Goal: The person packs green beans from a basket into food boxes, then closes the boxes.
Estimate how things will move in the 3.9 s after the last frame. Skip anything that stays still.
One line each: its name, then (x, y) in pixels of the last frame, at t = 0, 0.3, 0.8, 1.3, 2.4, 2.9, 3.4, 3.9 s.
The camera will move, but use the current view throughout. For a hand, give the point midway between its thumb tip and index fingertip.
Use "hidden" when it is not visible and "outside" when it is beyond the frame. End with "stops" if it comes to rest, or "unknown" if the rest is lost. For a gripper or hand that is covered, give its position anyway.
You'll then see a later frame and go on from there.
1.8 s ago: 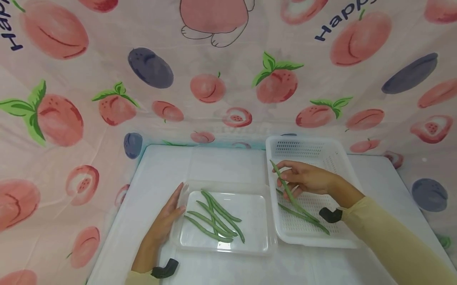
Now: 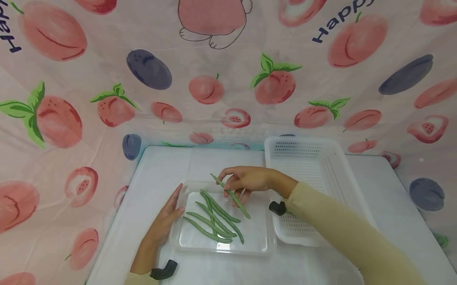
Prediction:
green bean: (232, 196) (227, 196) (224, 197) (223, 197) (211, 218) stops
right hand: (223, 186) (218, 187) (214, 188) (214, 188) (239, 172) (276, 168) (292, 176) (293, 186)

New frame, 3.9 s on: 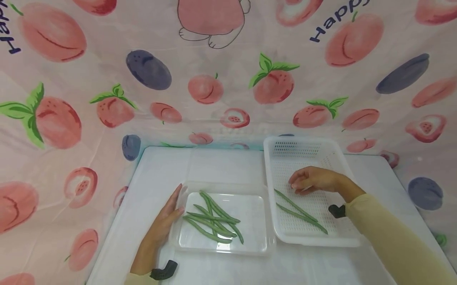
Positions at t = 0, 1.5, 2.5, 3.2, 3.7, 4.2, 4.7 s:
green bean: (296, 206) (296, 207) (296, 203) (296, 195) (295, 186) (280, 183) (253, 185)
right hand: (293, 186) (290, 199) (289, 198) (290, 188) (288, 179) (275, 179) (249, 182)

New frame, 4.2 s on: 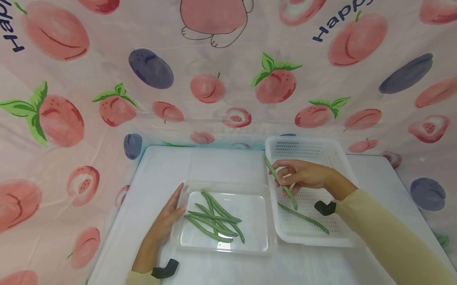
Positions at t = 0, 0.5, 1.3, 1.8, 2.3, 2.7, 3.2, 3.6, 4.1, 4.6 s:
green bean: (281, 183) (254, 184) (239, 191) (238, 192) (233, 199) (233, 209) stops
right hand: (276, 178) (250, 181) (235, 188) (233, 190) (233, 190) (235, 189) (246, 184) (270, 180) (290, 183) (294, 196)

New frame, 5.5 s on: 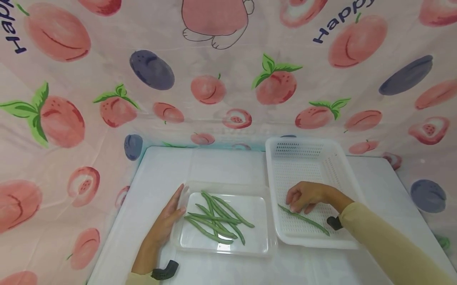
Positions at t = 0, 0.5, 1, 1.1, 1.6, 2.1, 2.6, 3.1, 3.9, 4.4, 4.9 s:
green bean: (305, 219) (305, 219) (305, 218) (305, 218) (304, 217) (303, 206) (299, 198) (292, 192) (262, 195) (249, 199) (241, 201)
right hand: (290, 208) (289, 209) (290, 209) (290, 209) (289, 209) (290, 194) (289, 181) (282, 177) (252, 178) (238, 183) (231, 185)

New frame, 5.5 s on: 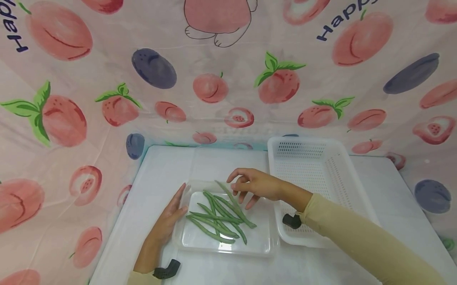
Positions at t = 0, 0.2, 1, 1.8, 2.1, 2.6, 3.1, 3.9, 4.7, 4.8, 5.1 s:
left hand: (188, 196) (188, 196) (188, 196) (181, 186) (179, 168) (185, 149) (193, 146) (198, 149) (194, 149) (193, 148) (191, 146)
right hand: (231, 185) (232, 185) (237, 183) (246, 160) (242, 149) (241, 136) (239, 138) (250, 150) (253, 150) (254, 150) (255, 143)

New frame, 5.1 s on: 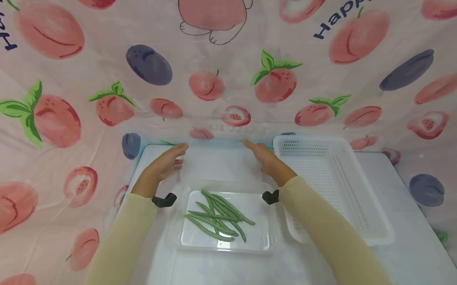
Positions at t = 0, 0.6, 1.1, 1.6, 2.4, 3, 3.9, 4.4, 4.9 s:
clear plastic food box with hinged lid: (225, 214) (224, 210) (218, 205) (218, 205) (221, 201) (222, 203) (220, 208) (221, 207) (220, 203)
left hand: (188, 145) (177, 135) (170, 128) (167, 136) (162, 142) (176, 163) (190, 186) (190, 193) (191, 187)
right hand: (253, 142) (255, 126) (264, 125) (271, 129) (267, 147) (271, 160) (251, 195) (246, 204) (247, 191)

